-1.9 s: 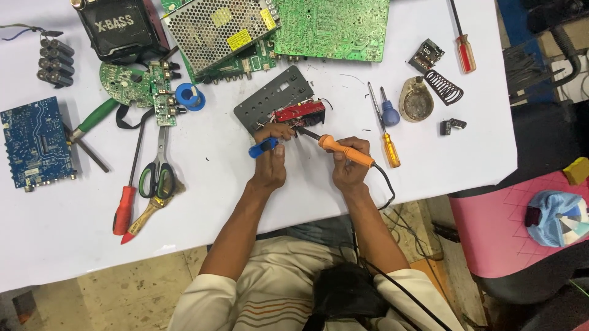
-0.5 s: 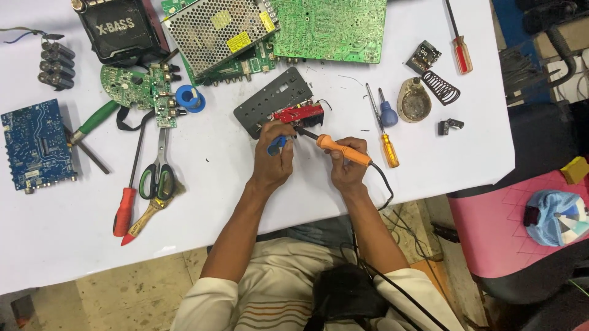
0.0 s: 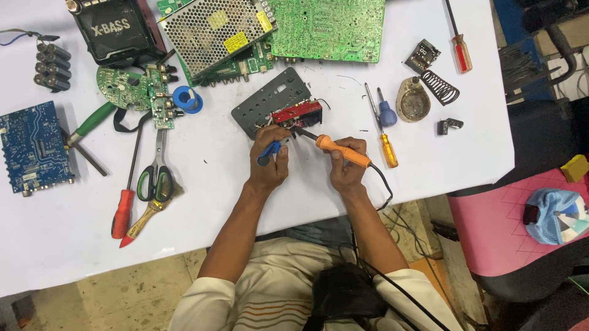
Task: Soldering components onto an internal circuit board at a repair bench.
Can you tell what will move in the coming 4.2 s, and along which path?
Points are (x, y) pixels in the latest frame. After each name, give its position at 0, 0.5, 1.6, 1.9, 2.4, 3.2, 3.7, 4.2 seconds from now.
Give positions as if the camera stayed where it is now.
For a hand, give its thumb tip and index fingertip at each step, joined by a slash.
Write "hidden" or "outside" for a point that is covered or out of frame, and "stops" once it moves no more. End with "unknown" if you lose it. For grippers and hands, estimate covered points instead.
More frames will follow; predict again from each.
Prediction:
orange soldering iron: (339, 150) (346, 148) (344, 148) (341, 151) (342, 154) (343, 153) (342, 152) (358, 198)
blue desoldering pump: (270, 152) (263, 159) (289, 152) (287, 151) (282, 153) (276, 157) (285, 147) (326, 197)
left hand: (283, 146)/(283, 139) (278, 149)/(280, 143) (302, 148)/(298, 136) (297, 147)/(294, 136) (294, 148)/(290, 139) (290, 149)/(286, 140) (294, 143)/(291, 133) (329, 191)/(323, 182)
right hand: (335, 149)/(339, 144) (343, 148)/(345, 143) (341, 147)/(344, 144) (340, 149)/(344, 146) (339, 152)/(343, 148) (342, 151)/(346, 147) (341, 153)/(347, 149) (347, 224)/(336, 190)

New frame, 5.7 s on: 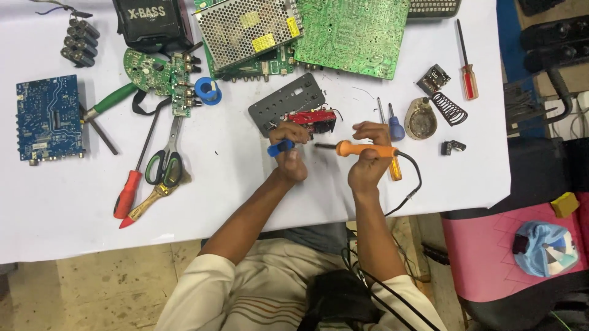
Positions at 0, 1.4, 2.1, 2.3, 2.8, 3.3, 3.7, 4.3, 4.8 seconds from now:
orange soldering iron: (361, 149) (348, 160) (351, 157) (351, 159) (354, 159) (349, 158) stops
blue desoldering pump: (282, 147) (288, 145) (293, 139) (284, 139) (290, 147) (299, 145) (287, 144) (285, 149) (287, 142)
left hand: (294, 151)/(294, 143) (301, 142)/(300, 138) (307, 137)/(303, 136) (299, 137)/(298, 135) (303, 145)/(301, 139) (309, 144)/(308, 137) (303, 140)/(301, 130) (300, 147)/(298, 136) (299, 143)/(299, 130)
right hand: (372, 157)/(357, 142) (341, 167)/(353, 152) (348, 161)/(351, 152) (349, 164)/(353, 156) (354, 162)/(356, 154) (344, 160)/(350, 156) (343, 158)/(348, 154) (348, 165)/(351, 160) (345, 159)/(348, 156)

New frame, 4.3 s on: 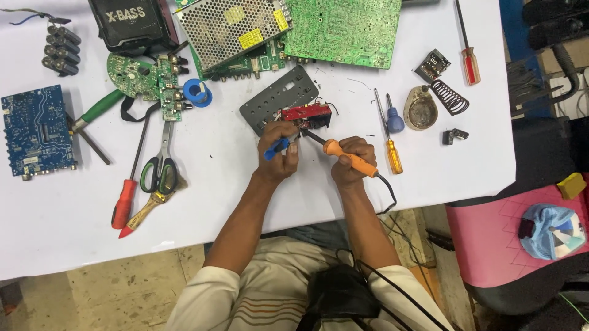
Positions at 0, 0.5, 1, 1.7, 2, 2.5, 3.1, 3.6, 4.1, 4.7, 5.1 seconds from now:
blue desoldering pump: (278, 147) (279, 140) (275, 139) (277, 147) (273, 154) (265, 140) (279, 158) (282, 146) (281, 141) (279, 146) (283, 146)
left hand: (294, 144)/(291, 132) (291, 140)/(291, 126) (290, 139)/(288, 129) (291, 144)/(286, 136) (288, 146)/(284, 138) (280, 140)/(277, 134) (294, 151)/(290, 142) (296, 142)/(291, 134) stops
right hand: (344, 159)/(347, 154) (341, 154)/(344, 149) (343, 155)/(346, 151) (342, 153)/(345, 152) (341, 152)/(344, 150) (342, 153)/(344, 150) (345, 150)/(347, 150) (350, 150)/(352, 152) (344, 141)/(347, 146) (352, 138)/(354, 142) (349, 139)/(353, 144)

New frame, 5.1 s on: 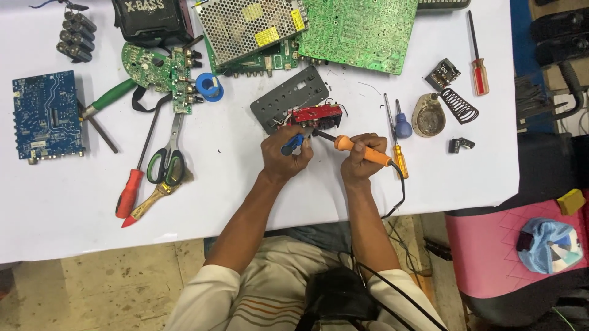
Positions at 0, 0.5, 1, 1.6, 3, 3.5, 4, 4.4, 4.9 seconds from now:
orange soldering iron: (358, 150) (360, 149) (380, 181) (359, 203) (347, 135) (349, 144) stops
blue desoldering pump: (293, 144) (289, 144) (314, 174) (324, 206) (289, 140) (278, 151) (281, 147) (283, 147) (291, 145)
left hand: (307, 139)/(304, 133) (304, 139)/(302, 132) (326, 176)/(321, 172) (329, 216)/(324, 193) (303, 140)/(296, 130) (294, 144)/(288, 138) (297, 141)/(293, 135) (297, 143)/(293, 137) (303, 139)/(298, 133)
right hand: (358, 142)/(361, 147) (362, 142)/(363, 146) (373, 197)/(369, 178) (321, 206)/(313, 197) (341, 126)/(338, 126) (341, 145)/(353, 139) (347, 140)/(359, 134) (344, 137)/(355, 132) (342, 137)/(355, 134)

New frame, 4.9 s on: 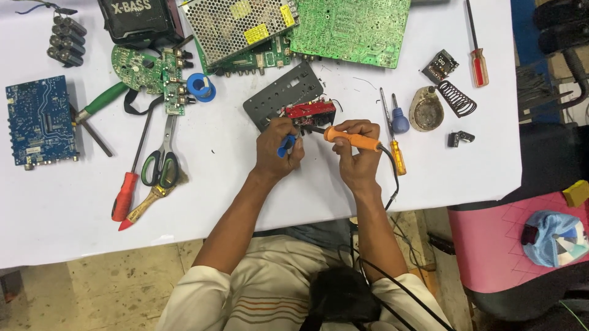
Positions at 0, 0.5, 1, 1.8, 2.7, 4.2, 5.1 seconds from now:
orange soldering iron: (348, 139) (343, 135) (343, 134) (344, 133) (344, 138) (328, 188) (341, 179)
blue desoldering pump: (286, 144) (287, 146) (281, 144) (286, 150) (282, 153) (297, 180) (287, 194)
left hand: (299, 138)/(294, 132) (299, 139)/(293, 132) (293, 137)/(291, 131) (295, 142)/(292, 135) (296, 147)/(293, 139) (306, 173)/(298, 169) (306, 202)/(302, 177)
right hand: (337, 136)/(350, 132) (333, 130)/(345, 128) (335, 129)/(346, 127) (336, 127)/(346, 127) (336, 132)/(346, 132) (295, 195)/(292, 173) (323, 177)/(315, 152)

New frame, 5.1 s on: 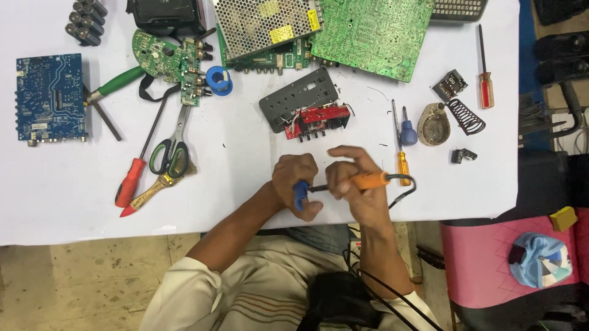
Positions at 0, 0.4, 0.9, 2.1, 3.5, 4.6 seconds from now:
orange soldering iron: (358, 183) (367, 146) (372, 146) (370, 146) (364, 133) (363, 136)
blue desoldering pump: (301, 194) (259, 140) (297, 137) (305, 125) (309, 140) (305, 145)
left hand: (320, 203)/(317, 178) (278, 137)/(275, 135) (316, 134)/(310, 135) (320, 127)/(316, 120) (322, 138)/(317, 131) (320, 139)/(316, 132)
right hand: (341, 180)/(334, 154) (377, 150)/(369, 141) (380, 142)/(370, 139) (376, 143)/(367, 142) (347, 128)/(357, 128) (348, 129)/(356, 130)

